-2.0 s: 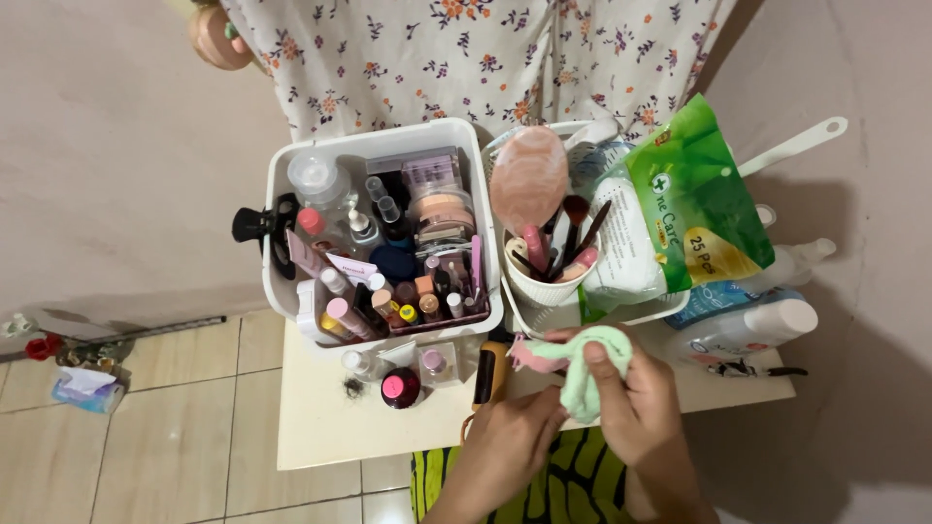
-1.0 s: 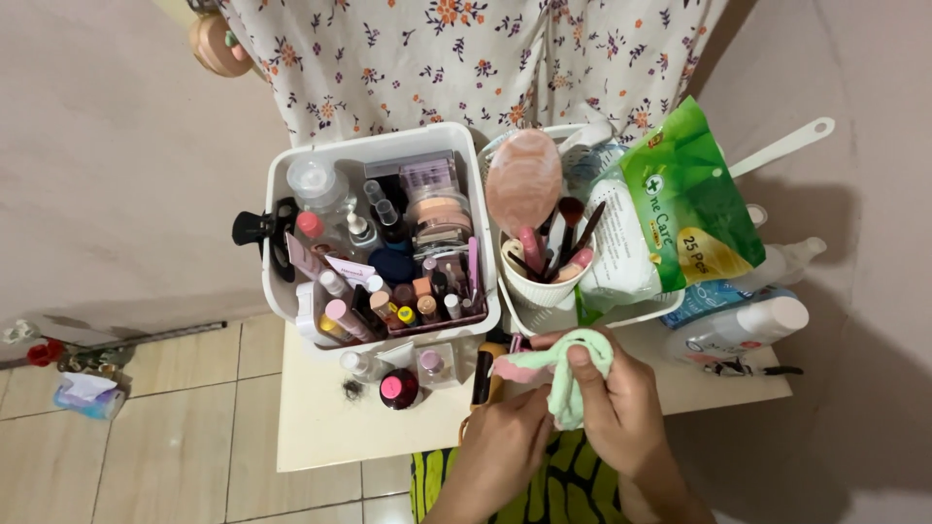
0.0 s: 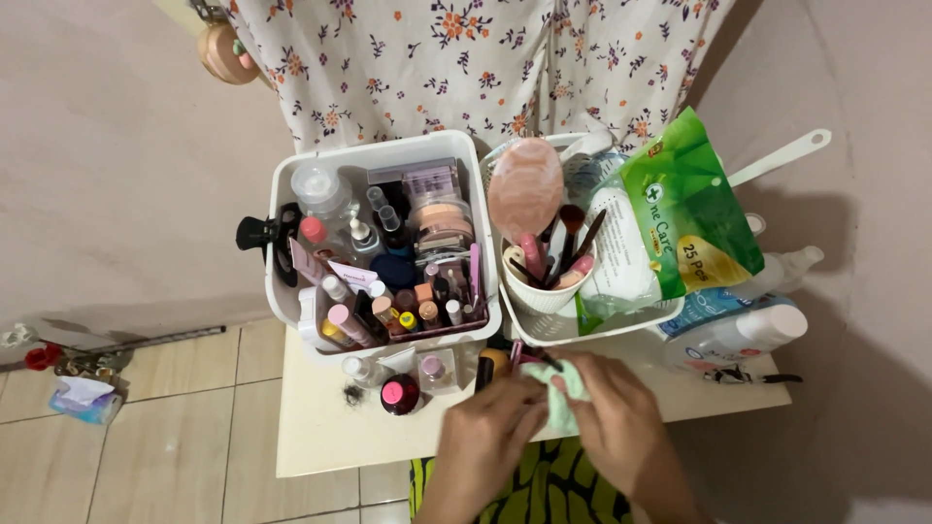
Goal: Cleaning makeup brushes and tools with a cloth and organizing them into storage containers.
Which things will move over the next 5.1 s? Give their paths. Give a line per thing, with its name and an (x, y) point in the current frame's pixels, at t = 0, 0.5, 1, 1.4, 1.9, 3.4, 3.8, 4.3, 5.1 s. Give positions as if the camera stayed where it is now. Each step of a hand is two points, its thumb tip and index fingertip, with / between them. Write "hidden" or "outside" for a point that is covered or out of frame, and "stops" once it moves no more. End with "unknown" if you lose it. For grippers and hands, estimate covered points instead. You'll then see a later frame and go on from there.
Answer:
light green cloth: (561, 392) (561, 413) (566, 427) (572, 428) (573, 423) (586, 413) (560, 419) (556, 416) (562, 427)
left hand: (545, 409)/(545, 397) (534, 395)/(547, 362) (543, 414)/(527, 421) (533, 406)/(521, 415) (523, 399)/(507, 404) (517, 402)/(507, 400) (526, 409)/(518, 410) (526, 405)/(529, 398) (541, 403)/(513, 426)
right hand: (568, 397)/(557, 359) (576, 405)/(551, 383) (582, 421)/(558, 413) (570, 421)/(563, 409) (582, 423)/(562, 404) (593, 410)/(574, 396) (568, 416)/(546, 400) (571, 414)/(547, 401) (576, 429)/(550, 411)

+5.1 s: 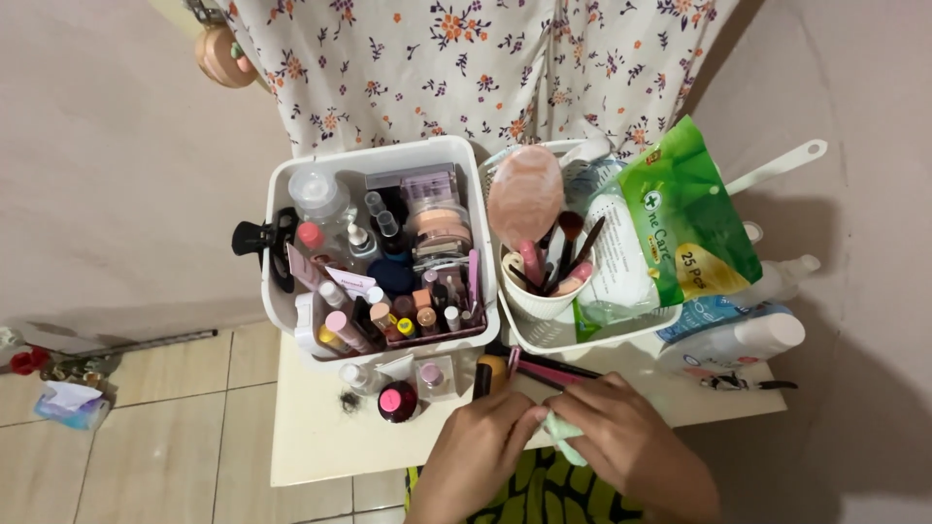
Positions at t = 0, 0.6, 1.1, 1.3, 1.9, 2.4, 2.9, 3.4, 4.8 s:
light green cloth: (564, 434) (565, 426) (596, 418) (574, 423) (572, 426) (575, 425) (566, 429) (597, 419) (583, 414)
left hand: (543, 411)/(515, 434) (537, 414)/(541, 418) (508, 404)/(503, 407) (538, 417)/(538, 416) (540, 424)/(534, 428) (534, 418)/(527, 416) (540, 419)/(543, 423) (506, 406)/(504, 408) (500, 403)/(484, 433)
right hand: (577, 436)/(551, 418) (573, 422)/(557, 411) (604, 414)/(583, 401) (574, 426)/(563, 412) (575, 432)/(557, 410) (581, 423)/(560, 406) (577, 428)/(557, 416) (607, 414)/(585, 404) (589, 411)/(565, 390)

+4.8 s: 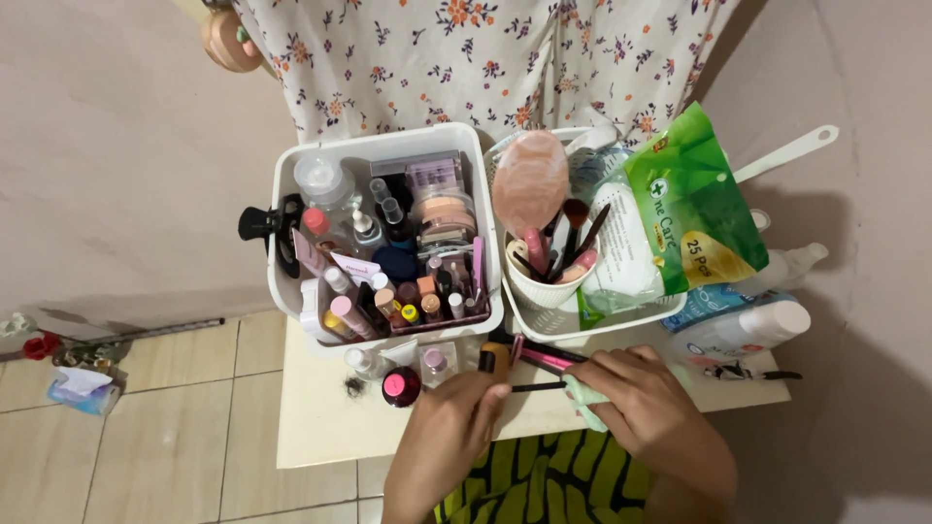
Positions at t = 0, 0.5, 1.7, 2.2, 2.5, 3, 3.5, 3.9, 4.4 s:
light green cloth: (585, 400) (572, 403) (598, 396) (591, 397) (562, 414) (591, 404) (595, 402) (586, 410) (564, 410)
left hand: (503, 387)/(486, 417) (515, 398)/(526, 395) (504, 396)/(506, 389) (492, 394)/(500, 394) (528, 402)/(533, 408) (513, 398)/(508, 379) (510, 399)/(505, 388) (513, 400)/(512, 397) (532, 403)/(527, 397)
right hand: (591, 397)/(567, 377) (575, 402)/(557, 384) (606, 395)/(588, 386) (595, 398)/(581, 383) (567, 415)/(548, 400) (596, 402)/(576, 383) (602, 399)/(583, 385) (583, 410)/(567, 395) (571, 410)/(551, 391)

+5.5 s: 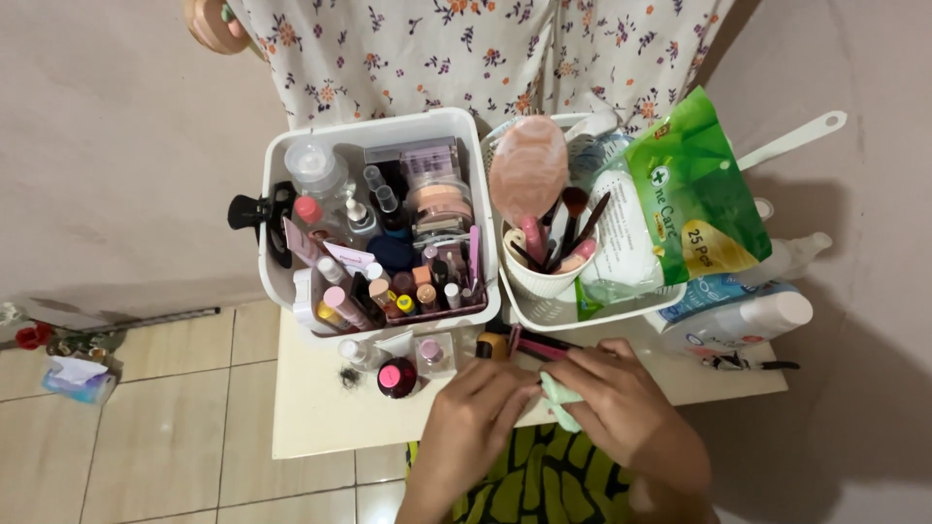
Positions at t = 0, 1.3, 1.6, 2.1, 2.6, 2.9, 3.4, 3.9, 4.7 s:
light green cloth: (561, 399) (560, 382) (602, 375) (568, 399) (611, 379) (567, 394) (574, 392) (585, 388) (599, 387)
left hand: (536, 392)/(535, 385) (532, 369)/(536, 359) (500, 371)/(504, 368) (536, 382)/(534, 377) (508, 385)/(498, 394) (538, 387)/(544, 378) (527, 385)/(535, 388) (514, 380)/(513, 378) (512, 382)/(520, 381)
right hand: (567, 393)/(546, 380) (566, 378)/(541, 353) (609, 372)/(586, 352) (576, 394)/(551, 382) (603, 375)/(594, 366) (569, 389)/(553, 381) (569, 397)/(553, 379) (586, 384)/(568, 374) (598, 381)/(584, 373)

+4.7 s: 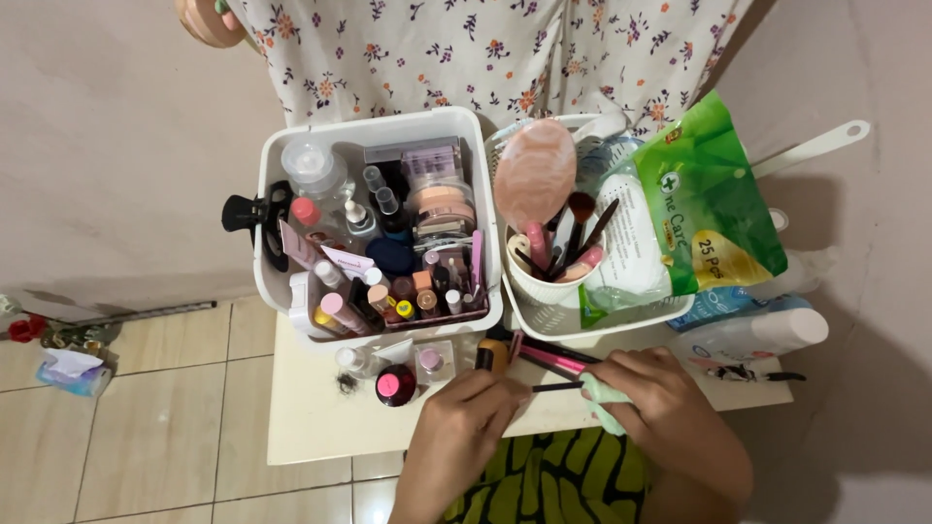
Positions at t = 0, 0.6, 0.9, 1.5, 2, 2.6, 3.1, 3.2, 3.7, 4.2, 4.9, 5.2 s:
light green cloth: (604, 400) (615, 399) (619, 382) (560, 388) (566, 386) (557, 394) (557, 394) (554, 394) (552, 392) (549, 396) (575, 375) (555, 390)
thin black makeup brush: (555, 387) (553, 388) (551, 386) (571, 347) (573, 347) (561, 349) (559, 348) (559, 349) (554, 349) (550, 353) (578, 341) (555, 348)
left hand: (516, 397)/(525, 396) (507, 401)/(530, 382) (512, 400)/(514, 394) (529, 393)/(537, 380) (536, 400)/(543, 385) (529, 399)/(534, 398) (528, 401)/(543, 393) (526, 401)/(534, 398) (524, 397)/(534, 392) (522, 399)/(533, 388) (541, 401)/(552, 387) (534, 394)/(543, 387)
right hand: (603, 394)/(588, 386) (616, 394)/(599, 377) (622, 379)/(601, 354) (552, 374)/(546, 360) (560, 376)/(554, 372) (545, 376)/(542, 359) (545, 383)/(542, 373) (545, 376)/(540, 357) (542, 374)/(541, 357) (540, 380)/(538, 357) (567, 362)/(558, 342) (546, 376)/(543, 357)

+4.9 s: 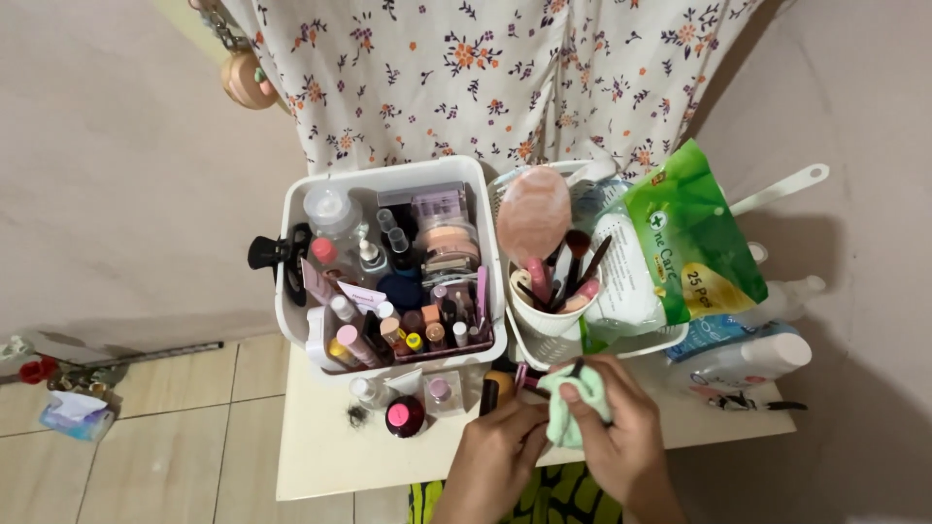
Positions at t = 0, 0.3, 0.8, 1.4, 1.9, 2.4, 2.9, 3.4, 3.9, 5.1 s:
light green cloth: (574, 402) (556, 417) (556, 416) (561, 418) (563, 422) (577, 434) (591, 432) (584, 429) (579, 436) (587, 410)
thin black makeup brush: (577, 370) (555, 377) (555, 376) (558, 382) (559, 392) (537, 418) (540, 414) (539, 412) (542, 422) (541, 392)
left hand: (543, 429)/(553, 415) (536, 422)/(544, 415) (539, 424)/(546, 415) (538, 435)/(548, 426) (546, 435)/(548, 422) (512, 428)/(516, 415) (501, 422)/(505, 409) (521, 417)/(514, 411) (530, 428)/(520, 430) (504, 395)/(508, 392)
right hand: (565, 389)/(557, 370) (546, 403)/(544, 385) (547, 404)/(543, 384) (549, 413)/(545, 388) (560, 410)/(557, 388) (582, 436)/(561, 413) (592, 430)/(576, 411) (576, 427)/(564, 407) (583, 440)/(551, 408) (585, 407)/(566, 382)

